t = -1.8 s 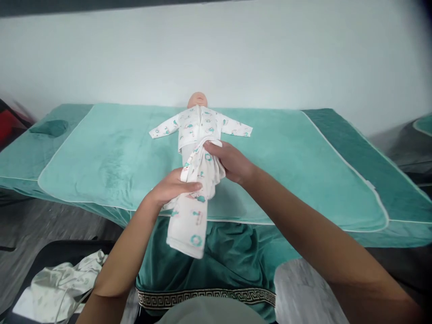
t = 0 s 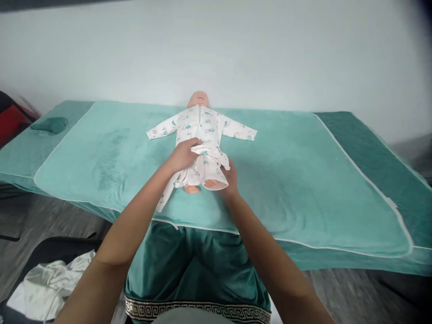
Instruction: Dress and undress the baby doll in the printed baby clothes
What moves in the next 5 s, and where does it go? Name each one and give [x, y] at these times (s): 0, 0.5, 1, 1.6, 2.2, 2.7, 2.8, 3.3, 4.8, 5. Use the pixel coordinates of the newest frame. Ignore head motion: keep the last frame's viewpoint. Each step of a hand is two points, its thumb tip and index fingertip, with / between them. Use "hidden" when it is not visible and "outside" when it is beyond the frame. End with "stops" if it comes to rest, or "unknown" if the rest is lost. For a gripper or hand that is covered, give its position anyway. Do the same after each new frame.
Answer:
printed baby pants: [200, 170] [190, 169] [189, 171] [187, 172] [186, 175] [186, 177] [187, 183] [191, 193] [184, 175] [185, 175]
left hand: [200, 153]/[203, 150] [192, 157]/[192, 150] [195, 156]/[191, 156] [193, 149]/[189, 151] [191, 156]/[192, 158] [184, 156]/[189, 158] [186, 165]/[187, 162] [177, 189]/[179, 188] [171, 147]/[171, 154] [173, 163]/[172, 170]
right hand: [215, 164]/[215, 160] [212, 162]/[212, 152] [204, 148]/[208, 152] [191, 153]/[194, 157] [198, 153]/[196, 152] [190, 164]/[189, 158] [190, 164]/[190, 162] [193, 173]/[187, 176] [191, 156]/[190, 158] [191, 155]/[191, 158]

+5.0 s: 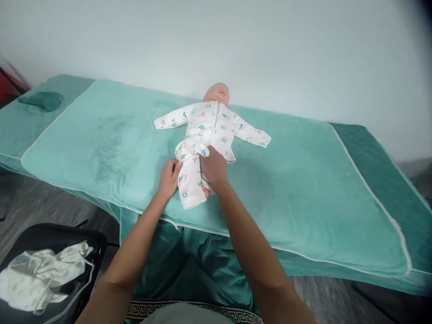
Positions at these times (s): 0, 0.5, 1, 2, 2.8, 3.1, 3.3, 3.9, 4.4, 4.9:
printed baby pants: [192, 174] [191, 167] [191, 168] [200, 175] [198, 171] [198, 174] [201, 175] [205, 172] [202, 158] [204, 159]
printed baby shirt: [213, 126] [213, 126] [213, 126] [223, 119] [217, 122] stops
left hand: [181, 159]/[179, 167] [182, 148]/[180, 152] [174, 145]/[174, 152] [201, 152]/[202, 141] [182, 153]/[183, 148] [182, 155]/[181, 158] [185, 161]/[183, 162] [187, 164]/[184, 164] [186, 124]/[184, 125] [193, 142]/[193, 135]
right hand: [201, 152]/[201, 156] [191, 168]/[196, 154] [198, 163]/[197, 158] [213, 145]/[215, 148] [219, 165]/[220, 167] [219, 169]/[223, 170] [225, 161]/[229, 164] [225, 150]/[229, 149] [228, 124]/[232, 131] [224, 143]/[227, 140]

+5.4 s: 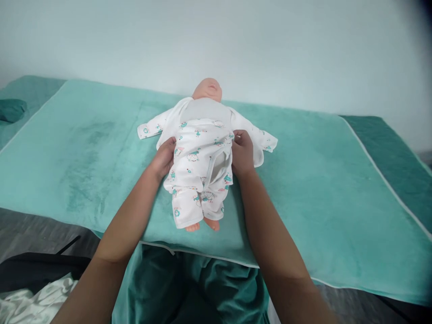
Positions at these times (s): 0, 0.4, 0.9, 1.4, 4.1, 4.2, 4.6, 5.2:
left hand: [187, 140]/[187, 138] [180, 135]/[180, 133] [188, 119]/[180, 121] [178, 125]/[179, 125] [175, 127]/[179, 128] [179, 128]/[179, 129] [178, 122]/[181, 120] [186, 113]/[188, 112]
right hand: [225, 136]/[231, 137] [227, 137]/[229, 136] [215, 117]/[219, 120] [224, 124]/[226, 124] [221, 132]/[217, 136] [223, 134]/[220, 136] [224, 132]/[226, 128] [220, 118]/[217, 116]

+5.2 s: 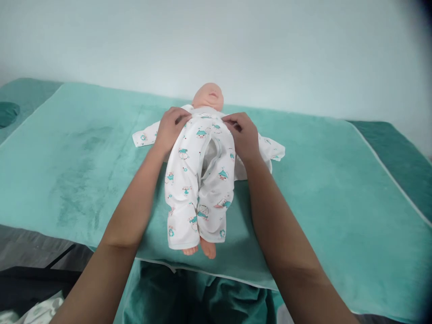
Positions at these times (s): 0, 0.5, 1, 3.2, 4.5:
printed baby pants: [200, 180] [201, 178] [200, 179] [206, 188] [209, 206]
left hand: [188, 119]/[190, 118] [184, 117]/[184, 115] [176, 155]/[179, 158] [177, 189]/[177, 189] [153, 180]/[153, 174]
right hand: [224, 125]/[221, 123] [218, 116]/[220, 115] [227, 162]/[223, 156] [219, 189]/[221, 190] [219, 246]/[212, 243]

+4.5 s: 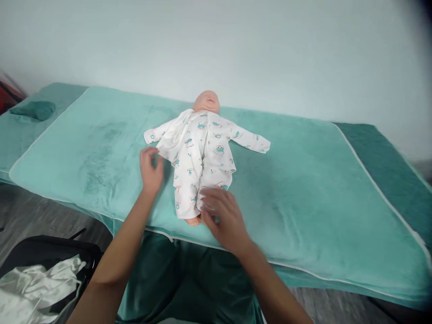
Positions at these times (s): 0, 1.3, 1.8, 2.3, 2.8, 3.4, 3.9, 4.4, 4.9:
left hand: [161, 161]/[160, 156] [184, 226]/[185, 217] [203, 214]/[210, 207] [195, 230]/[204, 228] [161, 176]/[162, 174] [180, 124]/[179, 125] [197, 114]/[200, 112] [207, 106]/[209, 108] [209, 108]/[211, 110]
right hand: [207, 204]/[202, 199] [210, 229]/[204, 222] [218, 219]/[215, 215] [222, 233]/[216, 226] [228, 173]/[224, 172] [216, 115]/[218, 120] [216, 113]/[217, 117] [214, 108]/[213, 111] [214, 109]/[214, 109]

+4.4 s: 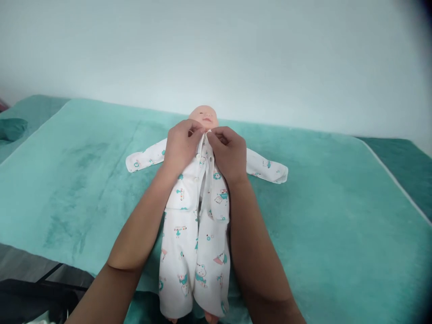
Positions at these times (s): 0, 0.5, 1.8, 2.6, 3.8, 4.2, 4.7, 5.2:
left hand: [201, 131]/[204, 134] [204, 133]/[207, 136] [203, 139]/[205, 128] [201, 132]/[203, 129] [192, 157]/[192, 157] [198, 160]/[194, 159] [197, 163]/[193, 157] [196, 187]/[194, 187]
right hand: [210, 134]/[208, 138] [210, 135]/[210, 134] [207, 134]/[208, 130] [212, 138]/[209, 135] [200, 161]/[198, 161] [196, 167]/[197, 162] [199, 169]/[199, 158] [195, 192]/[208, 195]

